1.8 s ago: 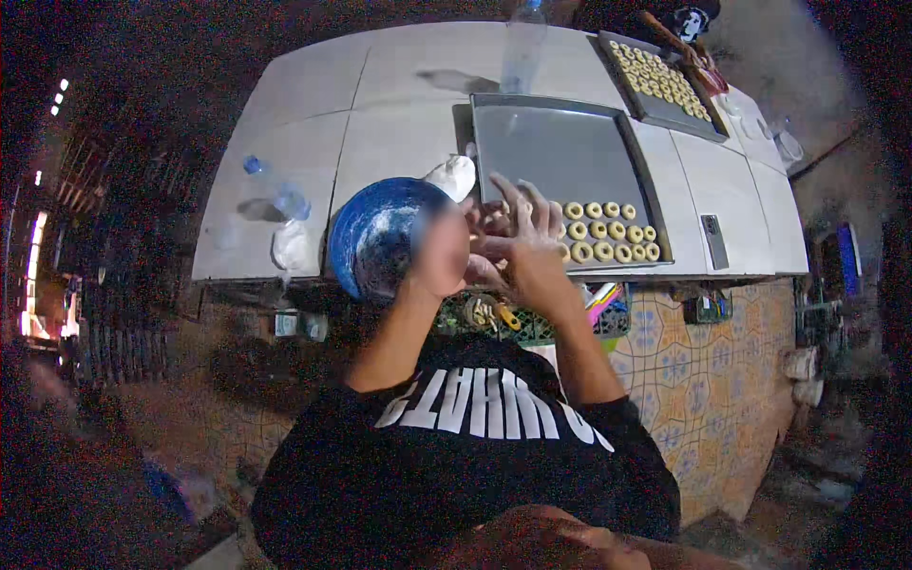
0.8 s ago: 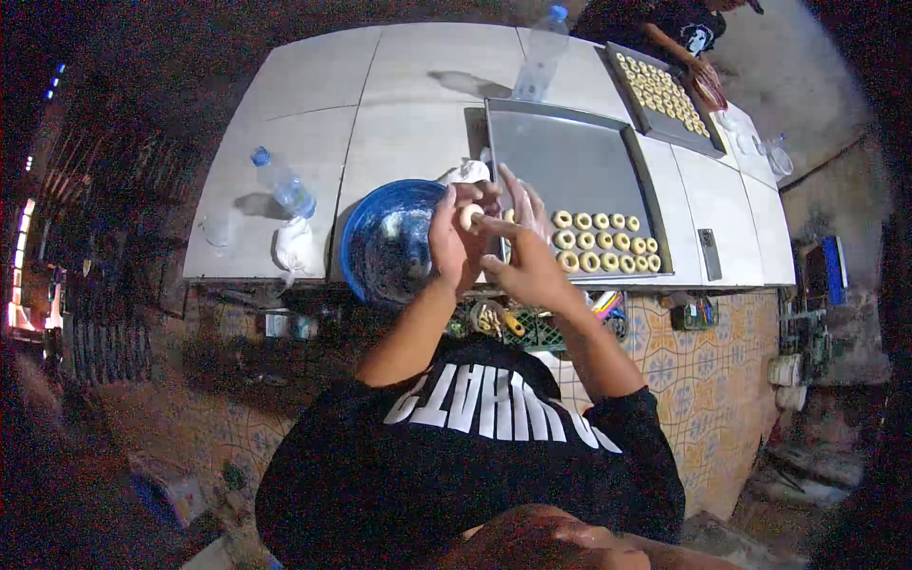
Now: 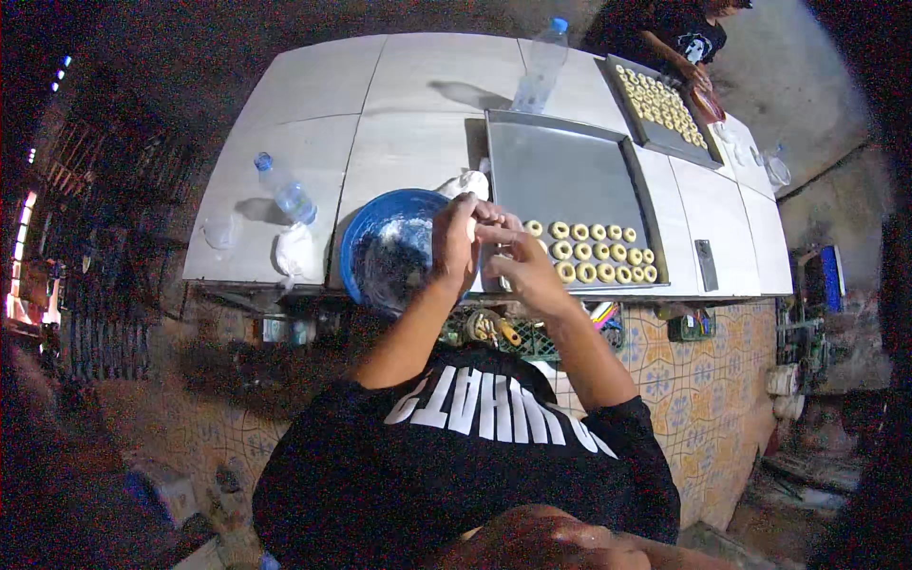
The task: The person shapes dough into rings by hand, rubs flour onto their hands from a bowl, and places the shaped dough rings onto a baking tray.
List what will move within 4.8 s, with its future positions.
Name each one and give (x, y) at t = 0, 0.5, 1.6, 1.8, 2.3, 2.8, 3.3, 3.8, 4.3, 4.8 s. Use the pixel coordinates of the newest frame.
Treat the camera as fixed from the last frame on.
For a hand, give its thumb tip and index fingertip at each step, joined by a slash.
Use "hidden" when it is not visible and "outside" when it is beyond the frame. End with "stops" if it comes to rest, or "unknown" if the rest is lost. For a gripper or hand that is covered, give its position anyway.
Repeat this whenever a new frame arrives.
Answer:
pale dough ring: (472, 228) hidden hidden hidden (520, 243) (524, 253) (525, 255) (505, 250) (465, 248) (462, 239)
left hand: (470, 195)/(480, 215) (489, 208)/(499, 224) (516, 212)/(518, 227) (529, 217)/(535, 233) (530, 221)/(546, 230) (538, 237)/(548, 245) (541, 232)/(551, 243) (512, 209)/(536, 227) (474, 215)/(493, 229) (444, 214)/(462, 219)
right hand: (484, 266)/(474, 231) (498, 264)/(487, 245) (520, 285)/(508, 251) (524, 277)/(518, 249) (525, 291)/(522, 255) (525, 295)/(527, 260) (528, 294)/(529, 258) (524, 286)/(526, 249) (471, 280)/(470, 249) (460, 252)/(474, 241)

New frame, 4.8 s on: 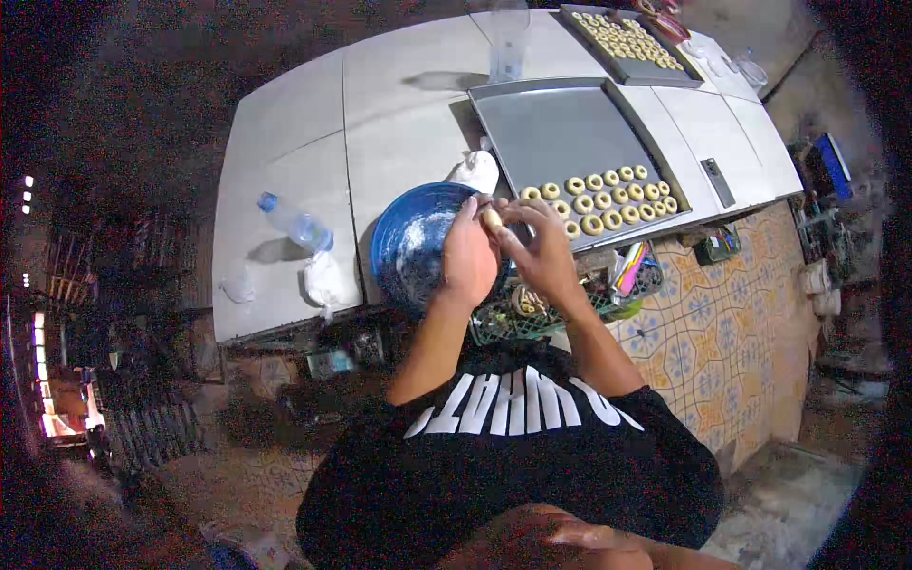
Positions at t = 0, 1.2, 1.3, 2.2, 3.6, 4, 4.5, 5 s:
pale dough ring: (492, 219) (626, 195) (637, 194) (652, 171) stops
left hand: (466, 200)/(485, 200) (611, 202)/(598, 183) (617, 194)/(610, 182) (632, 187)/(629, 183) (621, 185)/(623, 181) (620, 185)/(622, 182) (618, 184)/(618, 181) (612, 184)/(611, 181)
right hand: (495, 232)/(504, 218) (622, 208)/(620, 185) (631, 209)/(627, 186) (646, 176)/(639, 164) (650, 187)/(641, 172) (648, 183)/(641, 176) (650, 184)/(643, 173) (655, 179)/(645, 164)

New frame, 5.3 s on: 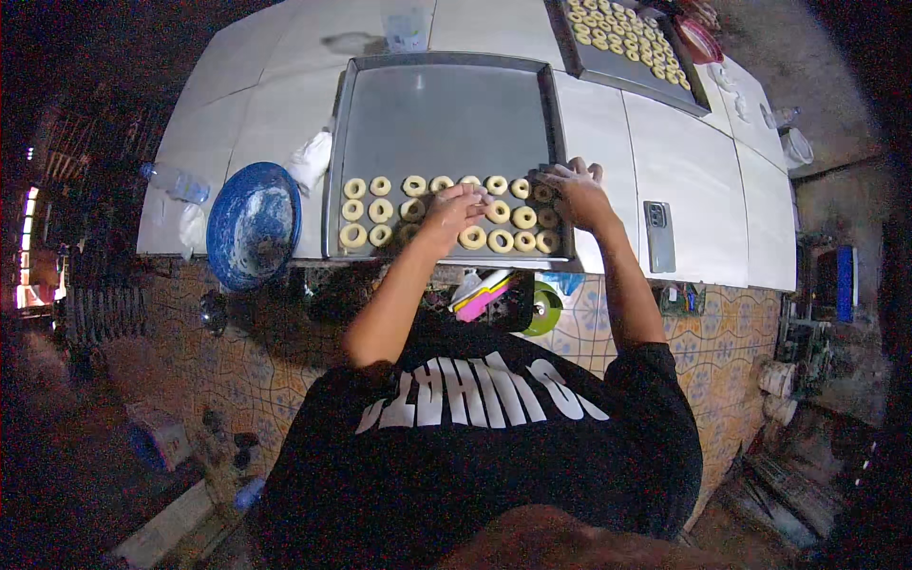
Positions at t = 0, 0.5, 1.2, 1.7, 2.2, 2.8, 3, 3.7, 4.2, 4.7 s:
left hand: (475, 193)/(483, 190) (468, 196)/(472, 191) (468, 193)/(472, 190) (460, 194)/(463, 189) (460, 192)/(464, 191) (322, 199)/(329, 197) (280, 215)/(281, 212) (272, 228)/(277, 222) (267, 213)/(285, 168) (210, 250)/(247, 156)
right hand: (554, 201)/(541, 179) (546, 194)/(551, 183) (557, 203)/(558, 187) (562, 211)/(555, 200) (559, 206)/(553, 193) (522, 219)/(524, 206) (468, 217)/(475, 204) (310, 239)/(317, 218) (267, 251)/(298, 198) (228, 297)/(253, 187)

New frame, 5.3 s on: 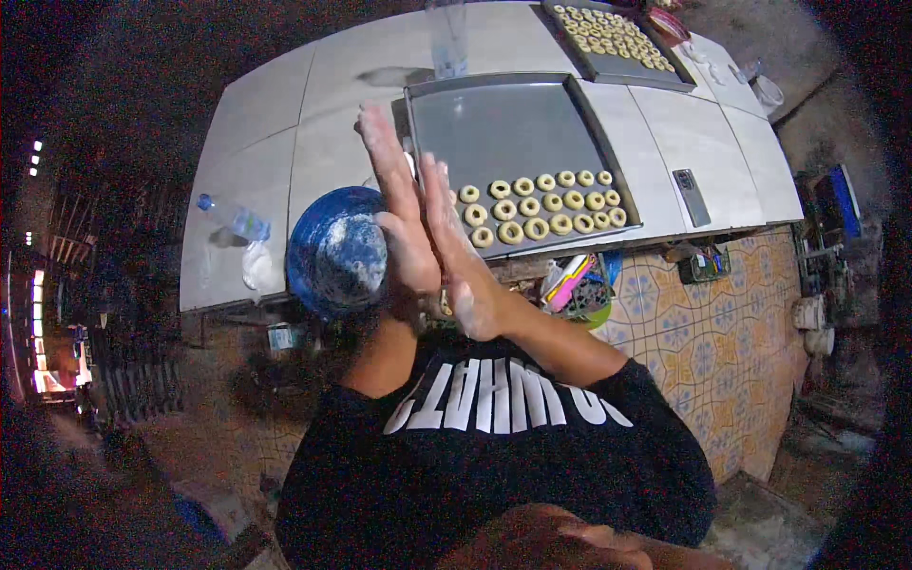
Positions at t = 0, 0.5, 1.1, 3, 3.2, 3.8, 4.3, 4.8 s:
left hand: (355, 233)/(366, 117) (393, 299)/(374, 150) (319, 262)/(317, 152) (410, 247)/(412, 135) (362, 270)/(373, 150) unknown
right hand: (464, 303)/(438, 165) (492, 206)/(453, 106) (460, 237)/(410, 128) (497, 231)/(457, 127) (400, 253)/(415, 158) (499, 245)/(457, 119) (454, 229)/(454, 127) (483, 202)/(455, 130)

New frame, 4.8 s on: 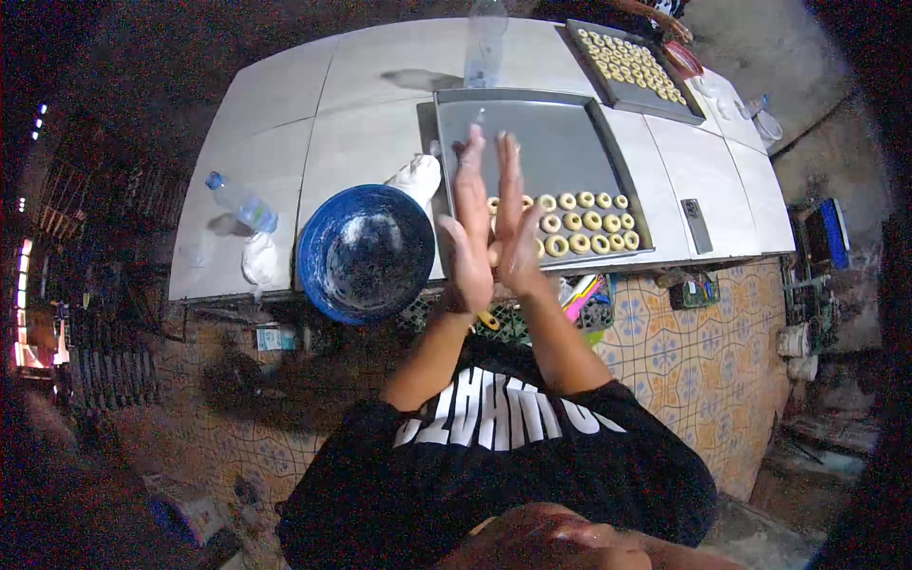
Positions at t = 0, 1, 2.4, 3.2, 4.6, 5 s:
small pale dough ball: (494, 254) hidden (440, 233) (452, 228) (484, 221) (512, 218)
left hand: (432, 228)/(471, 139) (434, 189)/(471, 152) (386, 199)/(441, 147) (389, 186)/(444, 140) (446, 184)/(477, 168) (504, 226)/(503, 210)
right hand: (549, 212)/(509, 139) (428, 248)/(424, 179) (453, 269)/(444, 243) (460, 259)/(455, 238) (471, 238)/(477, 220) (510, 232)/(512, 211)

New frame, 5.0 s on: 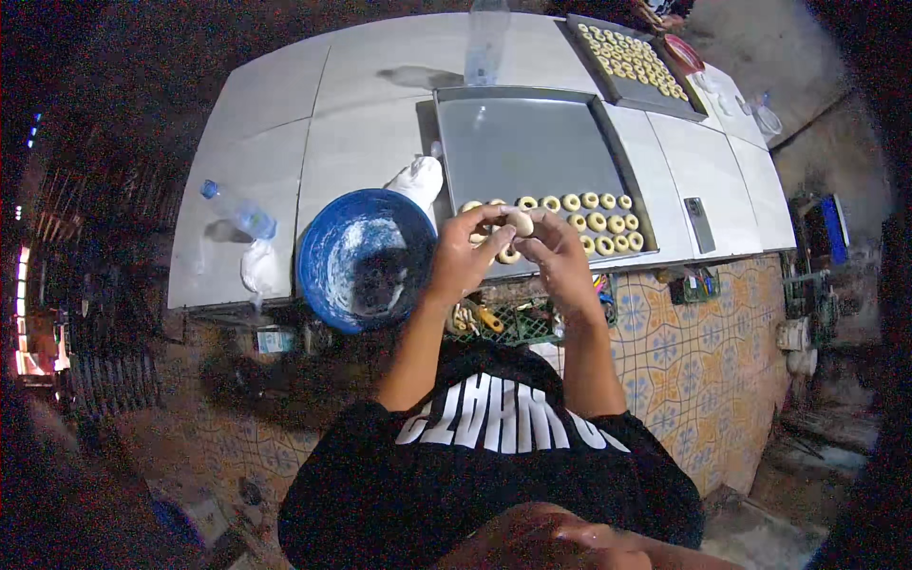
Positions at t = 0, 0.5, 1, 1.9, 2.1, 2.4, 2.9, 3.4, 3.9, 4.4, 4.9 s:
small pale dough ball: (520, 224) (516, 221) (486, 222) (493, 227) (504, 221) (491, 237) (466, 241) (462, 231) (519, 221) (534, 235) (541, 241)
left hand: (512, 233)/(510, 215) (498, 213)/(509, 206) (468, 185)/(515, 182) (472, 184)/(523, 181) (480, 186)/(526, 171) (467, 183)/(512, 166) (435, 187)/(481, 163) (430, 182)/(472, 158) (506, 215)/(518, 210) (524, 234)/(525, 223) (532, 244)/(531, 227)
right hand: (519, 239)/(521, 217) (519, 231)/(521, 218) (507, 237)/(507, 217) (500, 256)/(499, 229) (506, 254)/(507, 227) (495, 269)/(498, 244) (468, 284)/(470, 257) (468, 273)/(465, 242) (513, 231)/(512, 216) (529, 247)/(527, 238) (539, 251)/(536, 244)

